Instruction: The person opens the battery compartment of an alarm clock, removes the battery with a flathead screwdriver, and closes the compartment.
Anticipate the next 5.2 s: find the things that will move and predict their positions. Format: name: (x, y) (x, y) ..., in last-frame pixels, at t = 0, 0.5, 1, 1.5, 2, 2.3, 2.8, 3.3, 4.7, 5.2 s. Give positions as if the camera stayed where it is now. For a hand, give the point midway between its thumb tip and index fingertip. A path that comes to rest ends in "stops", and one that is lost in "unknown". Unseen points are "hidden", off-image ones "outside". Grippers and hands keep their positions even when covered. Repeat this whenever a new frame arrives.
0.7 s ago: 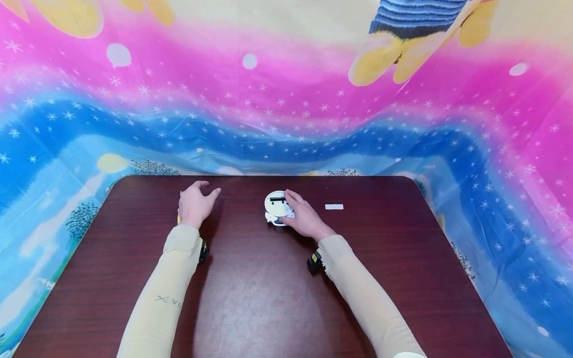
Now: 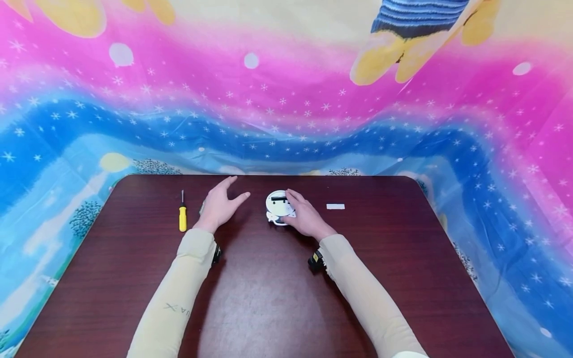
left hand: (244, 184) (260, 190) (270, 199) (278, 206) (280, 208) unknown

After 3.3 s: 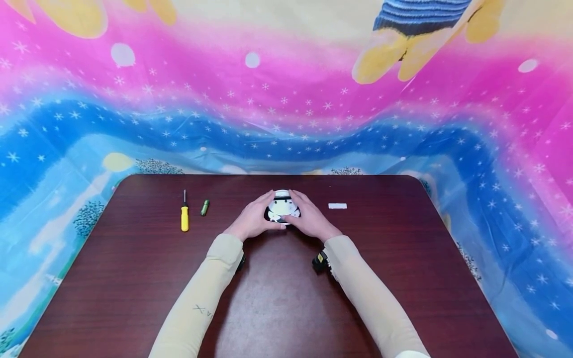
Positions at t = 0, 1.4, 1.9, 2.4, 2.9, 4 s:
white battery cover: (338, 206) (338, 206) (338, 206) (336, 206) (334, 206) (321, 197)
right hand: (289, 203) (331, 184) (339, 189) (341, 199) (338, 206) (326, 194)

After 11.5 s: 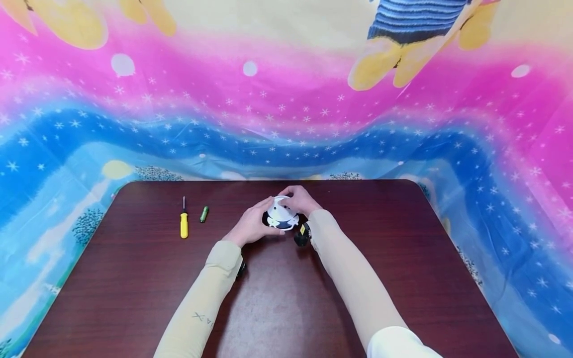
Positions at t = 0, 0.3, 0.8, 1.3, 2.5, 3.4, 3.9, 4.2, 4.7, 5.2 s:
right hand: (281, 201) (282, 200) (283, 195) (288, 188) (293, 203) (291, 210) (292, 211) (292, 218) (291, 214) (291, 210)

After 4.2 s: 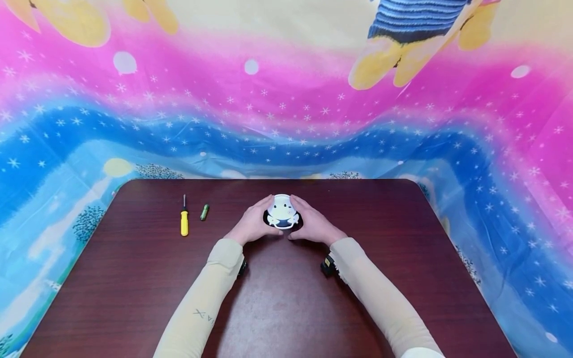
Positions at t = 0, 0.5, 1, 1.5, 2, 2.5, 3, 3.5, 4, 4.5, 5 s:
left hand: (281, 214) (281, 213) (280, 209) (280, 207) (279, 206) (281, 206) (282, 203) (281, 205) (279, 203) (279, 201) (276, 198)
right hand: (292, 216) (291, 212) (291, 209) (293, 207) (294, 209) (295, 208) (297, 207) (296, 207) (295, 207) (298, 203) (297, 201)

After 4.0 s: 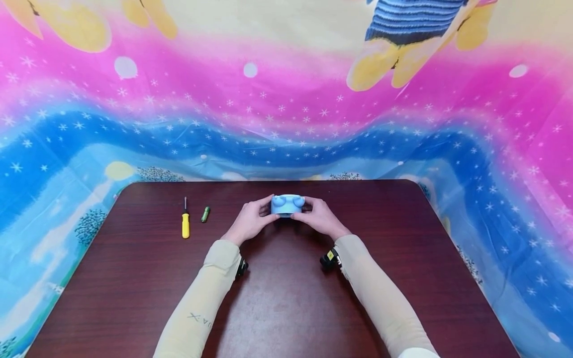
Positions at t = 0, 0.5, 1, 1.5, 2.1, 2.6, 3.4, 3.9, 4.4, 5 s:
left hand: (279, 205) (279, 202) (277, 199) (277, 201) (277, 203) (275, 205) (274, 202) (274, 204) (274, 205) (270, 198)

